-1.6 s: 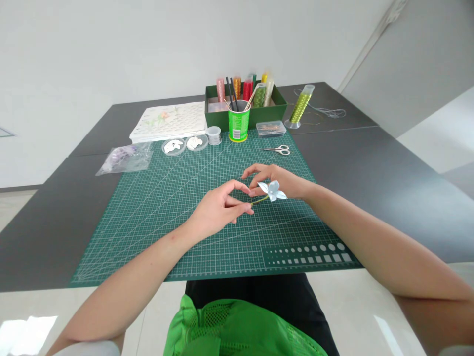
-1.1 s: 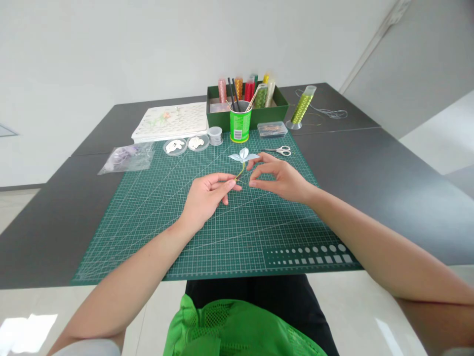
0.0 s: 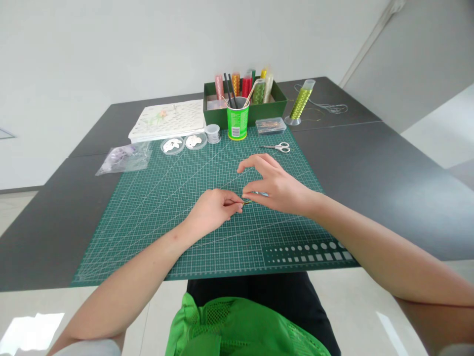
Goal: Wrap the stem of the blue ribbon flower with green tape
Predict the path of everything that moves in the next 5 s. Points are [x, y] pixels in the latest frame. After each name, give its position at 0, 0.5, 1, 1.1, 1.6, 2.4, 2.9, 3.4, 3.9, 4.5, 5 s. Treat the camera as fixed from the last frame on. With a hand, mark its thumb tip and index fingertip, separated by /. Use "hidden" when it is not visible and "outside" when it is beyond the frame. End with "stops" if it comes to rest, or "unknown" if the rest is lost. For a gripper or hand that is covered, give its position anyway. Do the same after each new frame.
blue ribbon flower with green stem: [259, 195] [272, 211] [272, 209] [272, 209] [279, 213] [278, 207] [258, 174] [243, 161] [239, 159] [252, 176] [263, 190]
left hand: [242, 205]/[244, 210] [245, 211]/[249, 216] [246, 214]/[252, 218] [246, 214]/[252, 218] [252, 216]/[256, 219] [250, 210]/[256, 203] [244, 193]/[247, 191] [237, 183]/[238, 180] [232, 181]/[233, 178] [239, 197]/[245, 200] [243, 204]/[246, 209]
right hand: [244, 192]/[249, 200] [246, 196]/[250, 205] [246, 200]/[249, 207] [247, 198]/[250, 205] [249, 201]/[254, 204] [249, 198]/[252, 200] [251, 191]/[254, 190] [241, 188]/[228, 184] [241, 184]/[239, 191] [247, 183]/[248, 192] [245, 188]/[249, 198]

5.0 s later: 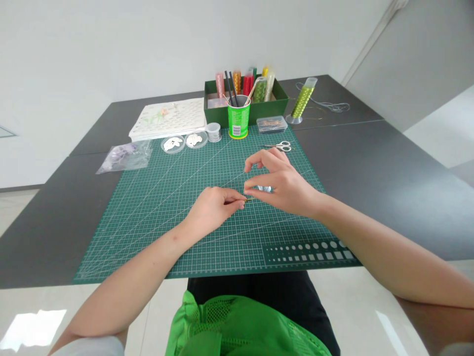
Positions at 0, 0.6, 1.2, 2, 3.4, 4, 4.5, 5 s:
blue ribbon flower with green stem: [264, 189] [274, 204] [279, 210] [272, 189] [243, 157] [237, 153] [251, 168] [256, 175]
left hand: [243, 202]/[247, 208] [246, 204]/[250, 207] [250, 205]/[250, 201] [248, 197]/[253, 193] [236, 180]/[237, 177] [233, 176]/[235, 175] [240, 186]/[243, 187] [236, 190]/[242, 196]
right hand: [246, 187]/[250, 196] [248, 185]/[250, 191] [250, 191]/[252, 193] [245, 192]/[253, 195] [244, 180]/[240, 187] [249, 172]/[248, 178] [248, 178]/[245, 184] [244, 181]/[240, 179]

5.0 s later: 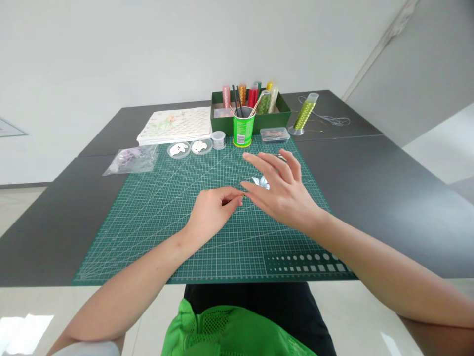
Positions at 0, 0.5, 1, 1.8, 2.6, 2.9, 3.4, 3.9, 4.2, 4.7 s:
blue ribbon flower with green stem: [260, 184] [255, 174] [260, 177] [251, 168] [255, 173] [253, 170] [249, 167] [247, 165] stops
left hand: [240, 198]/[245, 203] [248, 196]/[248, 198] [253, 206]/[250, 206] [241, 188]/[245, 185] stops
right hand: [248, 190]/[245, 188] [284, 163]/[278, 162] [251, 196]/[243, 192] [250, 189]/[244, 185] [245, 186]/[243, 191] [245, 187]/[248, 182] [248, 186]/[249, 188] [252, 187]/[251, 188] [250, 186]/[250, 190] [248, 185]/[247, 186]

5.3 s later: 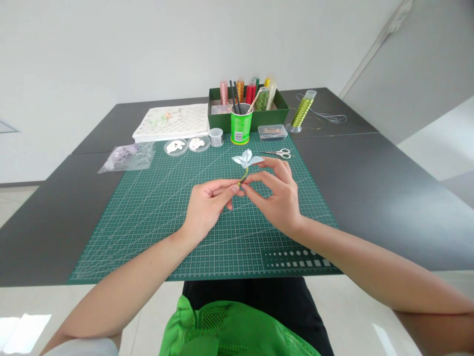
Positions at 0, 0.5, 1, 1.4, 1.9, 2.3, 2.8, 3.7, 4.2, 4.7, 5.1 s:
left hand: [240, 186]/[246, 182] [239, 185]/[243, 180] [238, 183]/[240, 179] [239, 184]/[242, 180] [238, 183]/[242, 180] [237, 183]/[241, 180] [239, 185]/[244, 182] [237, 182]/[239, 173] [236, 182]/[235, 174] [236, 182]/[238, 176] [237, 183]/[238, 172]

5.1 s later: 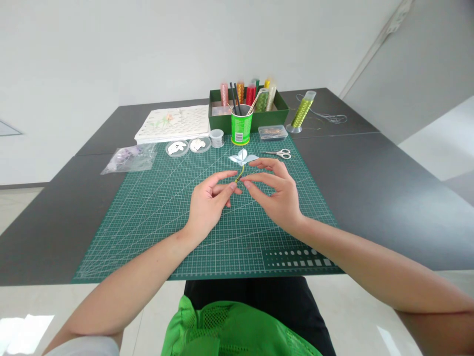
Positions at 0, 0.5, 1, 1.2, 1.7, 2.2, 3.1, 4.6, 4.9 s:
left hand: [237, 183]/[238, 172] [237, 181]/[237, 172] [237, 182]/[239, 173] [237, 182]/[239, 176] [236, 181]/[236, 179] [237, 182]/[236, 180] [237, 181]/[237, 180] [239, 184]/[242, 180] [240, 187]/[244, 182]
right hand: [247, 181]/[241, 183] [246, 182]/[235, 180] [244, 183]/[242, 183] [241, 185]/[239, 186] [245, 182]/[241, 185] [246, 184]/[233, 183] [248, 183]/[236, 183] [242, 184]/[242, 192] [244, 187]/[246, 199]

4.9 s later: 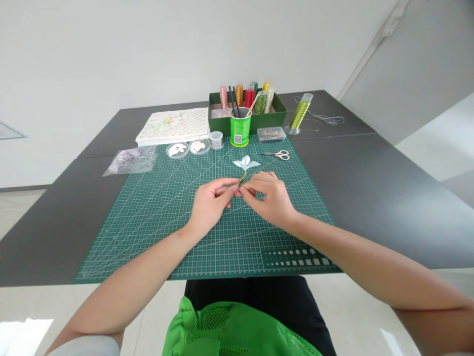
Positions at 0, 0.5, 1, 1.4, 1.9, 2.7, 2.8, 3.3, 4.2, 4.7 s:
blue ribbon flower with green stem: [246, 166] [241, 164] [241, 165] [241, 164] [249, 169] [254, 173] [255, 174] [259, 180] [243, 162] [243, 162]
left hand: [239, 188]/[243, 183] [236, 185]/[238, 180] [235, 184]/[237, 178] [235, 185]/[238, 180] [239, 189]/[237, 178] [245, 194]/[243, 183] [246, 196]/[244, 184] [248, 200]/[249, 187] [240, 187]/[242, 182] [238, 186]/[241, 178]
right hand: [242, 188]/[245, 200] [252, 188]/[246, 199] [253, 187]/[234, 186] [249, 192]/[232, 193] [237, 189]/[237, 186] [242, 198]/[244, 187] [243, 200]/[246, 189] [246, 206]/[247, 197] [251, 193]/[238, 195] [249, 193]/[232, 188]

